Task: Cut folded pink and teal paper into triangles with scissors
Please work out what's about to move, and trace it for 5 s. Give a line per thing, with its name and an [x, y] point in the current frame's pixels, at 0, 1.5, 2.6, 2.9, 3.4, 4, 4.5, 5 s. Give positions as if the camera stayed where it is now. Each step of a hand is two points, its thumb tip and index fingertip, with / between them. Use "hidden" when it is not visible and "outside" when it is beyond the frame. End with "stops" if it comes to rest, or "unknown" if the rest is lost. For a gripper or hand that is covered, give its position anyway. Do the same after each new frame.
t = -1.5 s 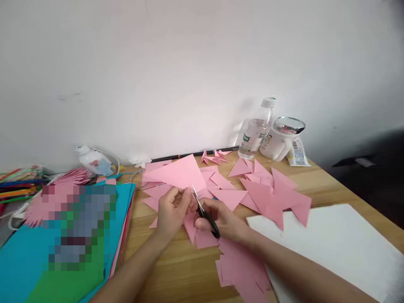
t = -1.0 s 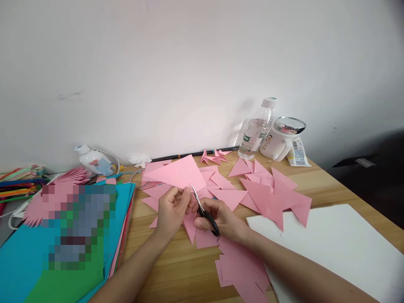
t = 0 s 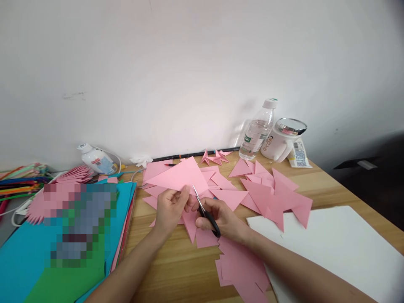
left hand: [192, 187]/[192, 203] [192, 187]/[192, 203] [187, 187]/[189, 203] [192, 190]/[194, 208] stops
right hand: [198, 228]/[195, 216] [196, 224]/[201, 219] [196, 228]/[196, 216] [196, 229]/[194, 213] [198, 231]/[200, 216] [198, 229]/[205, 217] [199, 228]/[204, 218] [198, 227]/[201, 217]

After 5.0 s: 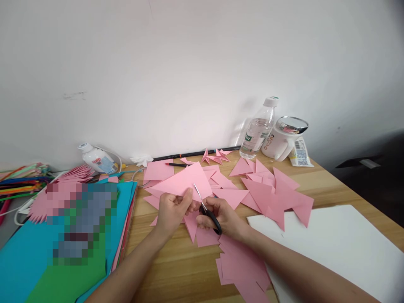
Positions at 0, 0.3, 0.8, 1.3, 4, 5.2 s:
left hand: [194, 191]/[194, 210] [194, 191]/[194, 212] [194, 190]/[194, 210] [194, 191]/[194, 211] [197, 189]/[197, 210] [188, 186]/[190, 193]

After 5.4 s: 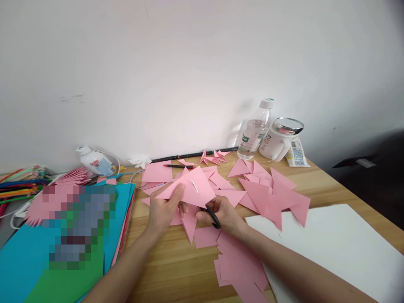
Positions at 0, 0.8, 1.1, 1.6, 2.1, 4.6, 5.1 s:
black-handled scissors: [208, 209] [208, 206] [208, 206] [209, 205] [209, 206] [227, 203] [220, 185]
folded pink paper triangle: [188, 186] [190, 191] [189, 191] [190, 190] [190, 191] [267, 181] [267, 181]
large folded pink paper with flaps: [189, 225] [189, 225] [189, 225] [189, 225] [189, 225] [189, 225] [192, 191]
left hand: [187, 190]/[188, 198] [190, 190]/[190, 204] [190, 190]/[189, 204] [190, 190]/[193, 204] [190, 190]/[193, 203] [181, 182]/[177, 177] [188, 179]/[182, 183]
right hand: [198, 222]/[200, 214] [198, 217]/[196, 199] [198, 215]/[195, 200] [198, 214]/[195, 199] [199, 215]/[198, 201] [235, 204]/[214, 201] [216, 181]/[211, 183]

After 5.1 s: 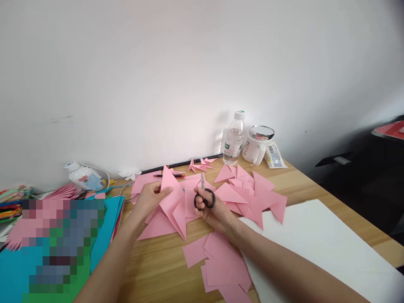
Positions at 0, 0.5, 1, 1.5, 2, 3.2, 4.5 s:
black-handled scissors: [204, 193] [225, 178] [209, 187] [208, 186] [213, 183] [193, 209] [192, 210]
large folded pink paper with flaps: [173, 199] [160, 179] [167, 177] [166, 182] [173, 185] [170, 179] [174, 175]
left hand: [175, 189]/[169, 193] [152, 170]/[152, 180] [169, 181]/[168, 193] [172, 189]/[174, 198] [173, 189]/[174, 190] [182, 189]/[184, 204] [182, 190]/[181, 208]
right hand: [200, 189]/[196, 191] [219, 174]/[221, 178] [202, 188]/[203, 187] [203, 187]/[202, 187] [203, 186]/[204, 182] [189, 217]/[182, 215] [188, 219]/[181, 213]

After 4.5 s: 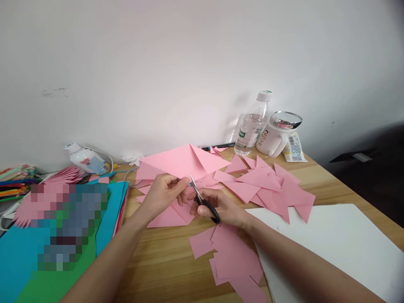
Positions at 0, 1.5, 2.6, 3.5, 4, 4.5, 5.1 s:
right hand: [198, 211]/[189, 204] [199, 213]/[192, 207] [198, 215]/[196, 207] [195, 212]/[202, 210] [196, 217]/[207, 211] [196, 217]/[197, 210] [196, 211]/[193, 206]

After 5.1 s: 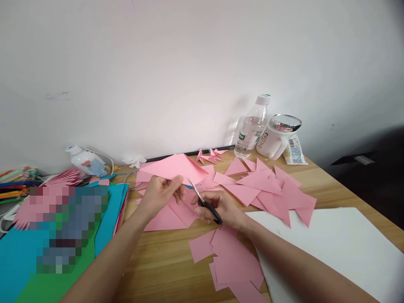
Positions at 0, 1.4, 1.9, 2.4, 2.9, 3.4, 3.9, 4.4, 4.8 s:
large folded pink paper with flaps: [177, 168] [182, 169] [180, 168] [187, 173] [187, 173] [187, 173] [187, 173] [186, 173] [192, 177]
left hand: [186, 179]/[187, 193] [189, 183]/[194, 195] [184, 177]/[186, 188] [188, 181]/[190, 195] [188, 181]/[189, 195] [188, 181]/[189, 195] [187, 181]/[188, 195] [187, 181]/[189, 195] [191, 186]/[193, 202]

